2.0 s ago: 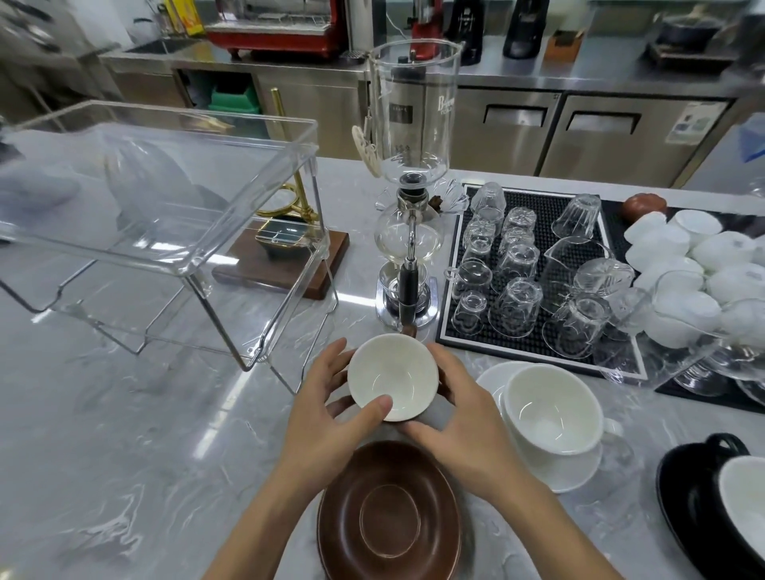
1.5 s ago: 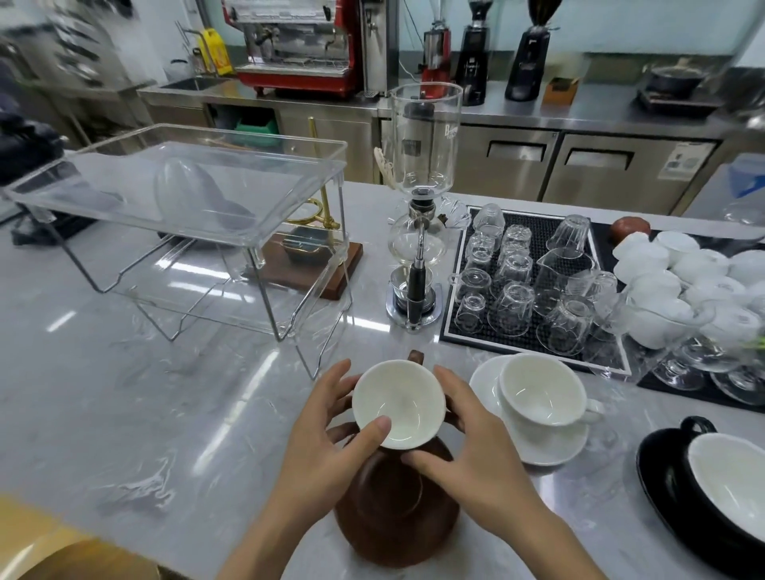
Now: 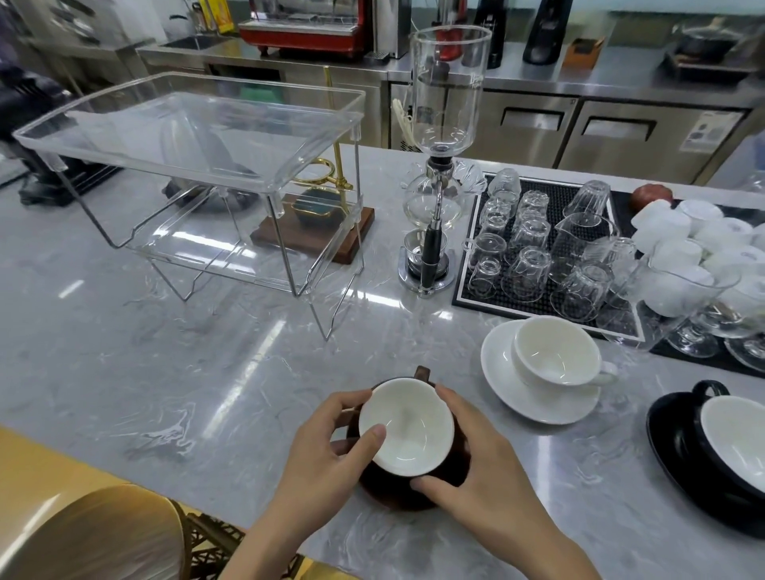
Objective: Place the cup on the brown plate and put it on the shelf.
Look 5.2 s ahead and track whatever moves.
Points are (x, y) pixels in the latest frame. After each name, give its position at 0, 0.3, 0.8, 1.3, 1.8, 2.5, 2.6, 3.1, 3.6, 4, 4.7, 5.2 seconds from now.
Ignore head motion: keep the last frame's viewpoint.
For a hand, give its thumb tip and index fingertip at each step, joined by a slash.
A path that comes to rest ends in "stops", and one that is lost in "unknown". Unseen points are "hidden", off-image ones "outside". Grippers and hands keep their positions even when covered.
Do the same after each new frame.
brown cup with white inside: (406, 427) (406, 427) (408, 429) (408, 429) (407, 429) (339, 421) (312, 416) (164, 373) (7, 303) outside (86, 34) (130, 54)
brown saucer: (408, 454) (408, 454) (408, 454) (408, 454) (410, 453) (355, 443) (333, 438) (219, 398) (110, 336) (18, 179) (135, 90) (162, 99)
left hand: (379, 428)/(375, 399) (379, 428)/(375, 401) (358, 419)/(353, 398) (366, 430)/(343, 405) (370, 430)/(362, 435) (299, 431)/(294, 428) (275, 428)/(268, 427) (107, 388)/(128, 383) outside outside (41, 16)/(45, 54) (88, 44)/(86, 66)
right hand: (416, 486)/(420, 386) (418, 486)/(421, 390) (435, 495)/(462, 386) (447, 439)/(468, 415) (444, 441)/(451, 439) (376, 429)/(391, 419) (353, 425)/(368, 412) (216, 380)/(238, 364) (81, 316)/(120, 296) outside/(27, 131) (128, 27)/(175, 65) (160, 42)/(198, 77)

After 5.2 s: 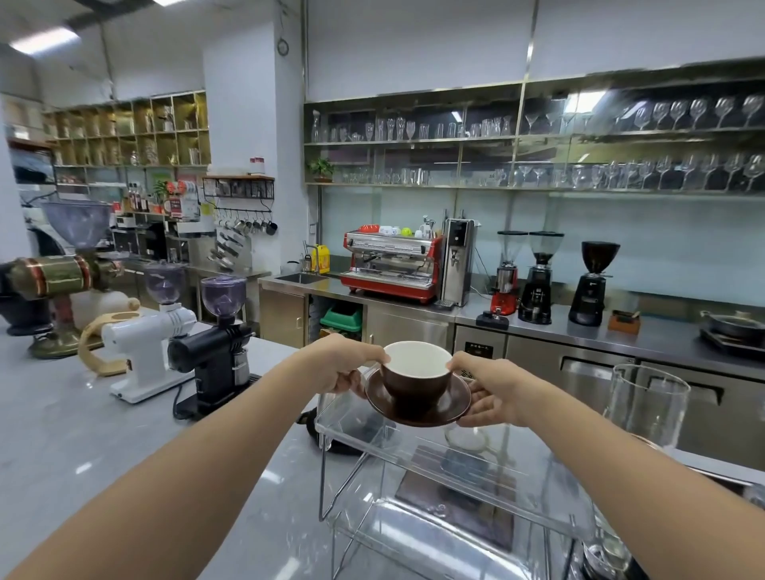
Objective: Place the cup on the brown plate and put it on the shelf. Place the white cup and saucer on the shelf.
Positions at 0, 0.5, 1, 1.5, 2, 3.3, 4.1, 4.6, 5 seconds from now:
left hand: (387, 362)/(369, 369) (383, 363)/(373, 368) (382, 357)/(368, 366) (385, 355)/(363, 365) (433, 352)/(418, 344) outside outside outside outside
right hand: (446, 371)/(454, 388) (444, 372)/(451, 388) (441, 371)/(451, 389) (442, 365)/(461, 389) (477, 367)/(492, 358) outside outside outside outside

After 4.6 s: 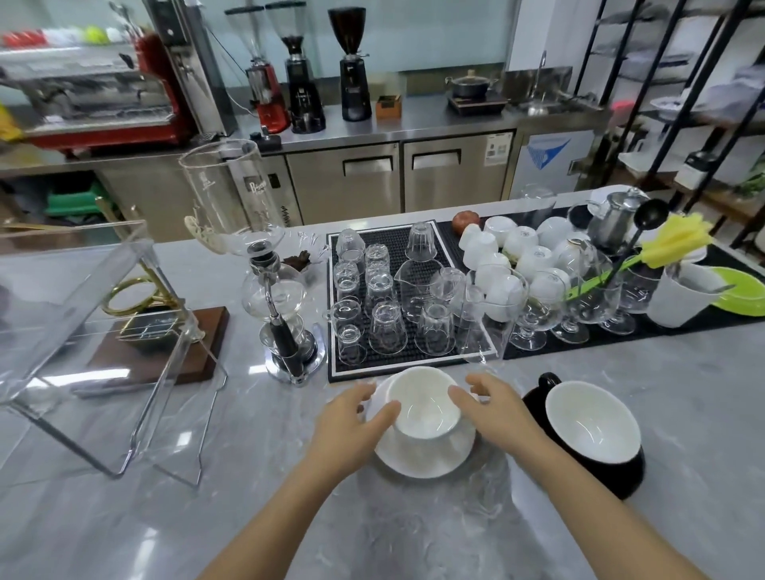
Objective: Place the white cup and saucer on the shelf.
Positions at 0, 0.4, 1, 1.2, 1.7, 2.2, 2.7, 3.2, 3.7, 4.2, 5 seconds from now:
white cup and saucer: (423, 416) (421, 416) (423, 417) (423, 417) (400, 414) (323, 360) outside outside outside outside (64, 378)
left hand: (400, 405)/(386, 393) (396, 410)/(378, 412) (399, 413)/(384, 425) (399, 412)/(384, 424) (369, 419)/(356, 427) (276, 383)/(259, 369) outside unknown
right hand: (450, 389)/(462, 375) (445, 391)/(458, 393) (443, 393)/(456, 414) (443, 394)/(456, 416) (418, 385)/(441, 410) (362, 340)/(364, 334) outside outside outside outside (31, 341)/(77, 362)

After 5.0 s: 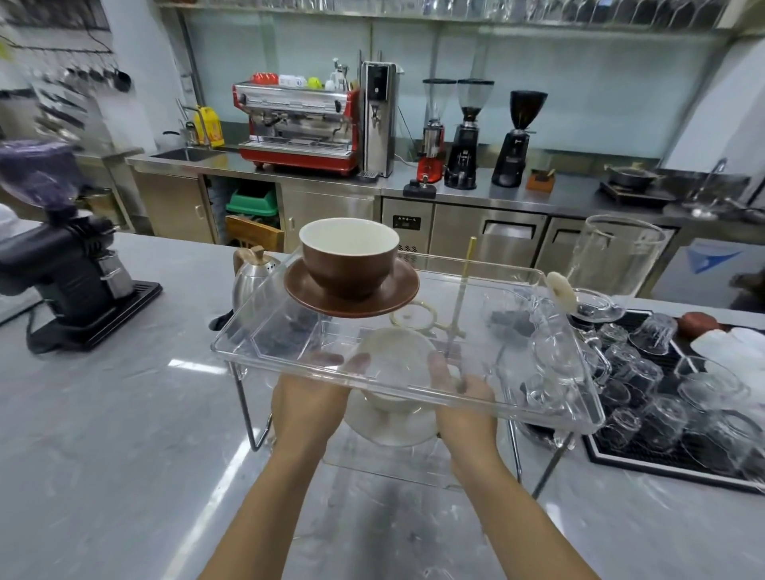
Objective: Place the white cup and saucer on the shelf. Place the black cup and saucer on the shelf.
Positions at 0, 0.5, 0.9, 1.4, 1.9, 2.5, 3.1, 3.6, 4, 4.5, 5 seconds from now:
left hand: (371, 350)/(349, 357) (370, 341)/(355, 380) (354, 360)/(349, 377) (383, 500)/(364, 455) outside/(416, 551) outside outside outside outside outside outside
right hand: (433, 352)/(441, 378) (433, 343)/(430, 380) (431, 374)/(434, 375) (405, 497)/(427, 429) outside/(460, 536) outside outside outside outside outside outside

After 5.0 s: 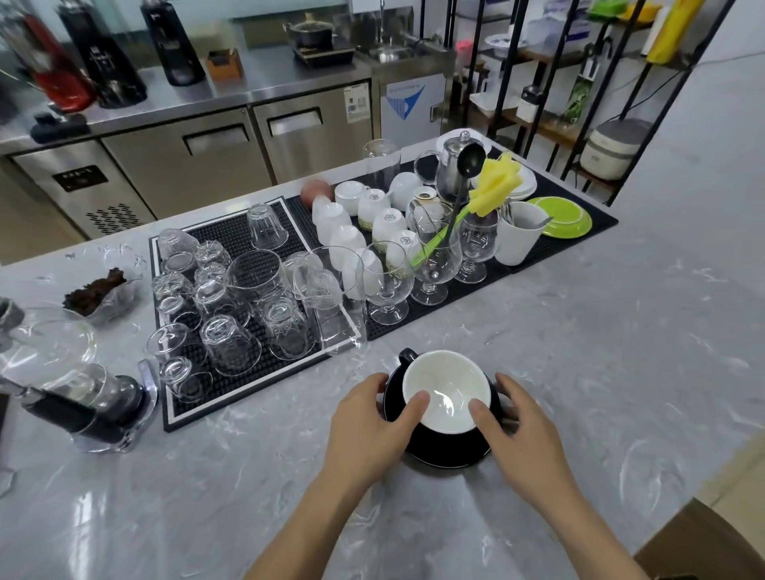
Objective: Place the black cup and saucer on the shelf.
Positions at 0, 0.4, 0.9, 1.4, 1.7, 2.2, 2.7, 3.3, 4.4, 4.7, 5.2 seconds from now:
black cup and saucer: (445, 403) (443, 403) (442, 402) (441, 402) (425, 411) (348, 470) (229, 554) outside hidden hidden hidden
left hand: (426, 393)/(404, 384) (425, 392)/(402, 384) (420, 390)/(403, 395) (417, 394)/(411, 394) (395, 406)/(391, 402) (303, 482)/(304, 467) outside/(153, 541) unknown
right hand: (469, 403)/(492, 374) (472, 398)/(480, 391) (470, 397)/(480, 407) (471, 398)/(485, 404) (457, 406)/(472, 406) (379, 464)/(397, 447) (263, 543)/(293, 513) outside unknown

